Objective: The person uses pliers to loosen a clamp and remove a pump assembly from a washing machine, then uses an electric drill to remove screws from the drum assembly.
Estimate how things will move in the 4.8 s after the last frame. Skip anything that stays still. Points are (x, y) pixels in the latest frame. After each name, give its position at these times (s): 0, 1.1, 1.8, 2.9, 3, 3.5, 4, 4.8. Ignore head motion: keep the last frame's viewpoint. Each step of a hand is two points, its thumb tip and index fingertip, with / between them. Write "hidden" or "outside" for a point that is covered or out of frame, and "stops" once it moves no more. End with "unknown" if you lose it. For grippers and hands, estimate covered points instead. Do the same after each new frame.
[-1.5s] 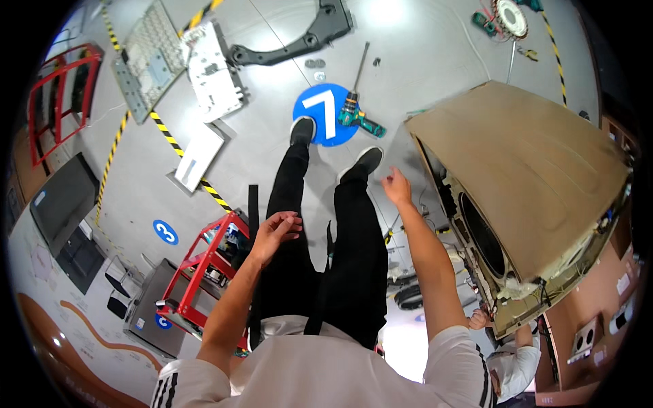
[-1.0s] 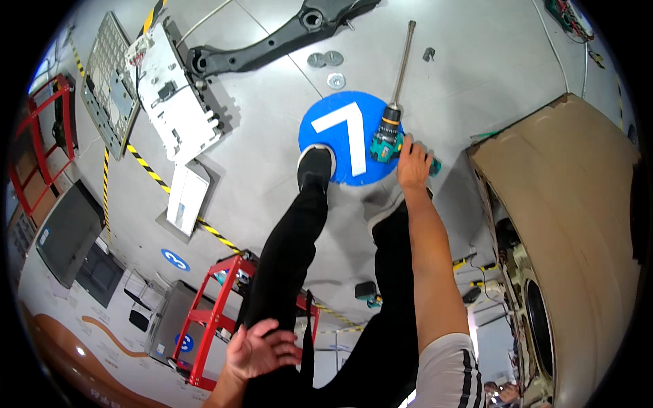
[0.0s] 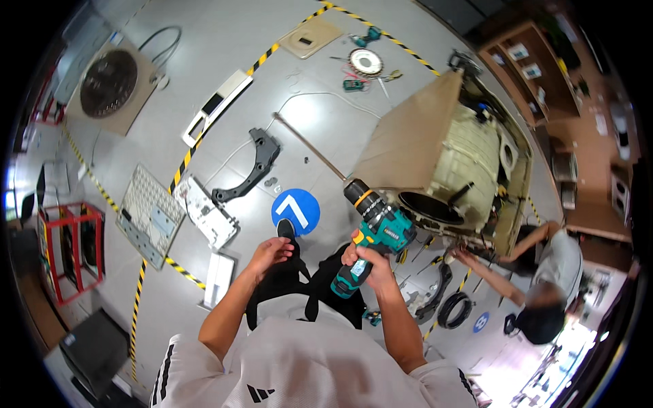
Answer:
teal cordless drill with long socket bit: (380, 226) (457, 286) (455, 304) (460, 326) (460, 326) (459, 327) (453, 324) (457, 308)
left hand: (282, 240)/(289, 242) (420, 275)/(416, 254) (444, 311)/(440, 292) (446, 330)/(445, 303) (447, 330)/(445, 302) (445, 331)/(443, 304) (446, 331)/(444, 311) (481, 242)/(478, 248)
right hand: (361, 250)/(354, 236) (440, 300)/(438, 282) (428, 315)/(427, 299) (430, 328)/(431, 312) (429, 328)/(431, 312) (428, 328)/(429, 313) (421, 327)/(423, 312) (434, 309)/(438, 302)

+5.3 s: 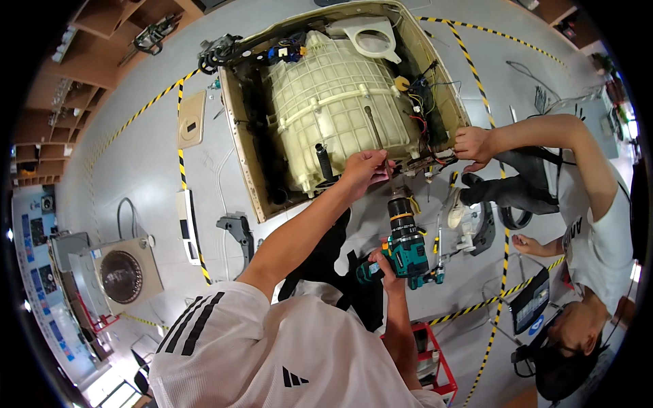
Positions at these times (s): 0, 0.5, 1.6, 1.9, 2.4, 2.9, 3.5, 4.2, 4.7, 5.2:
teal cordless drill with long socket bit: (406, 243) (402, 227) (401, 228) (400, 227) (390, 227) (395, 228) stops
left hand: (383, 151)/(387, 157) (384, 144)/(387, 147) (387, 147)/(391, 155) (382, 147)/(389, 156) (377, 148)/(386, 155) (376, 147)/(388, 154) (406, 265)/(393, 216) (408, 248)/(402, 216) (409, 248)/(402, 216) (411, 243)/(403, 217)
right hand: (380, 255)/(384, 240) (379, 235)/(382, 224) (391, 228)/(388, 227) (377, 232)/(378, 224) (392, 223)/(384, 225) (395, 224)/(385, 227) (400, 218)/(389, 221) (390, 223)/(385, 225) stops

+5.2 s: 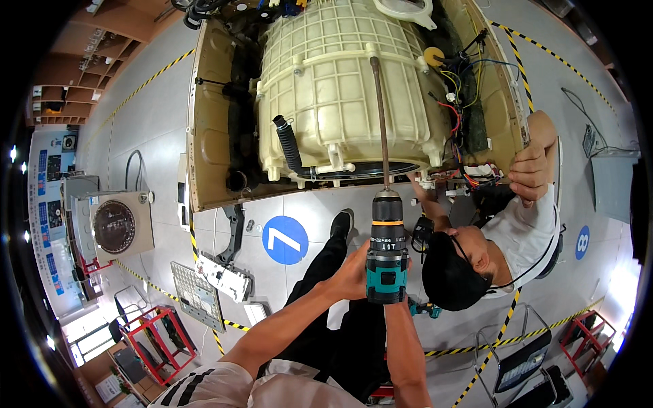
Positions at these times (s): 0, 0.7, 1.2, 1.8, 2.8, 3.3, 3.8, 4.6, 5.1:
teal cordless drill with long socket bit: (387, 255) (389, 257) (389, 258) (392, 260) (392, 265) (390, 268) (390, 272) (404, 308) (394, 367)
metal drum screw: hidden hidden hidden hidden (372, 62) (370, 64) (370, 64) (369, 93) (330, 151)
left hand: (395, 288)/(395, 248) (398, 291)/(398, 246) (399, 292)/(400, 248) (397, 292)/(399, 244) (399, 293)/(400, 251) (400, 293)/(399, 256) (402, 300)/(402, 259) (330, 137)/(372, 144) (321, 145)/(344, 144)
right hand: (384, 250)/(379, 244) (382, 250)/(379, 245) (382, 251)/(380, 245) (382, 253)/(383, 248) (386, 257)/(381, 257) (383, 260)/(381, 260) (377, 265)/(382, 263) (411, 296)/(398, 298) (389, 372)/(394, 360)

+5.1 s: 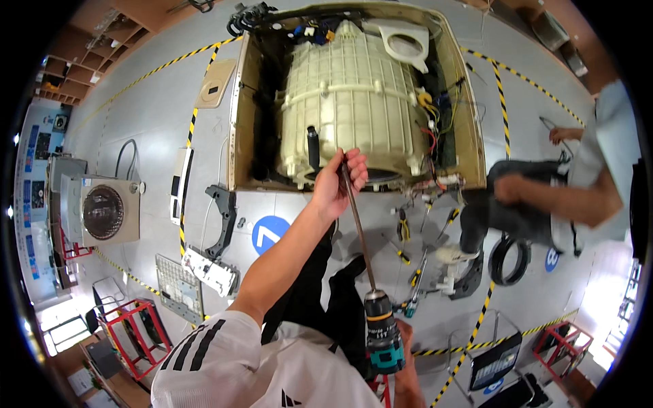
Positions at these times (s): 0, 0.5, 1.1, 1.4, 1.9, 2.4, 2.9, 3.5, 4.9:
teal cordless drill with long socket bit: (383, 333) (372, 354) (386, 338) (374, 341) (316, 346) (311, 357) (296, 374) (312, 377) (344, 286)
metal drum screw: (344, 156) (311, 195) (298, 226) (303, 219) hidden hidden hidden hidden hidden
left hand: (338, 151)/(354, 152) (306, 185)/(314, 183) (301, 208)/(313, 212) (307, 205)/(316, 203) (317, 210)/(324, 210) (357, 273)/(361, 272) (366, 335)/(369, 329) (303, 300)/(308, 291) (276, 370)/(274, 363)
right hand: (378, 337)/(382, 327) (371, 359)/(372, 350) (384, 344)/(382, 344) (347, 362)/(357, 358) (295, 356)/(314, 352) (287, 364)/(307, 365) (279, 374)/(292, 377) (296, 380)/(302, 378) (357, 301)/(361, 295)

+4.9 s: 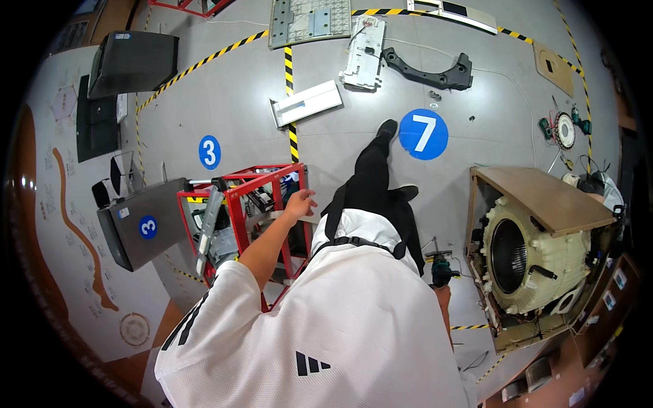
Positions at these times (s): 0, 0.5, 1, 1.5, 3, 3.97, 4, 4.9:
teal cordless drill with long socket bit: (441, 270) (440, 286) (445, 236) (447, 268) (436, 266) (464, 222) (466, 215) (450, 219)
left hand: (310, 202)/(314, 193) (326, 152)/(326, 155) (313, 156)/(313, 161) (326, 169)/(328, 174) (334, 166)/(336, 161) (322, 144)/(320, 147) (322, 140)/(320, 143) (374, 113)/(376, 112)
right hand: (432, 287)/(435, 287) (426, 297)/(425, 298) (433, 256)/(433, 259) (434, 284)/(437, 284) (422, 277)/(422, 278) (454, 242)/(455, 241) (456, 231)/(457, 231) (434, 227)/(439, 227)

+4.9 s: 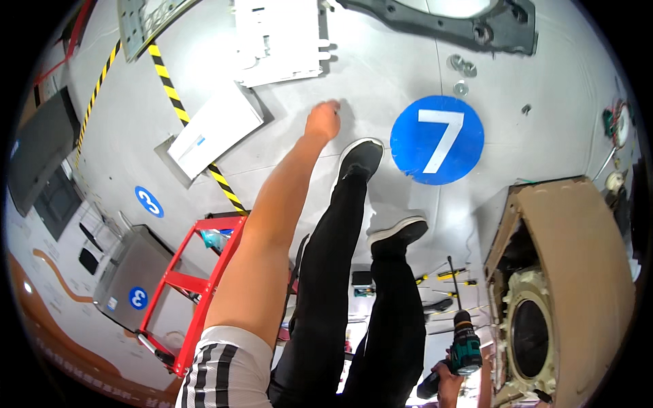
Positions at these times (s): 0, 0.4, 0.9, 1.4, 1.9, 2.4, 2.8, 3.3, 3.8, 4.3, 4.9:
teal cordless drill with long socket bit: (464, 347) (450, 339) (470, 311) (514, 261) (521, 241) (520, 241) (517, 244) (515, 242) (513, 239) (509, 246) (509, 245)
white detergent drawer with tan front: (212, 133) (212, 133) (212, 133) (212, 133) (227, 123) (304, 87) (305, 88) (308, 83) (301, 83) (295, 109) (300, 103)
left hand: (334, 114)/(337, 107) (323, 80)/(321, 64) (261, 61)/(254, 56) (219, 141)/(208, 134) (233, 140)/(224, 133) (324, 109)/(308, 91) (304, 101)/(299, 91) (291, 97)/(286, 92) (288, 124)/(278, 104) (265, 124)/(267, 119) (274, 129)/(262, 111)
right hand: (437, 367)/(446, 356) (431, 352)/(427, 357) (447, 325)/(450, 321) (485, 279)/(495, 287) (499, 260)/(508, 262) (494, 254)/(505, 251) (494, 256)/(509, 246) (491, 257)/(508, 249) (491, 256)/(510, 247) (486, 260)/(499, 250) (485, 262)/(501, 251)

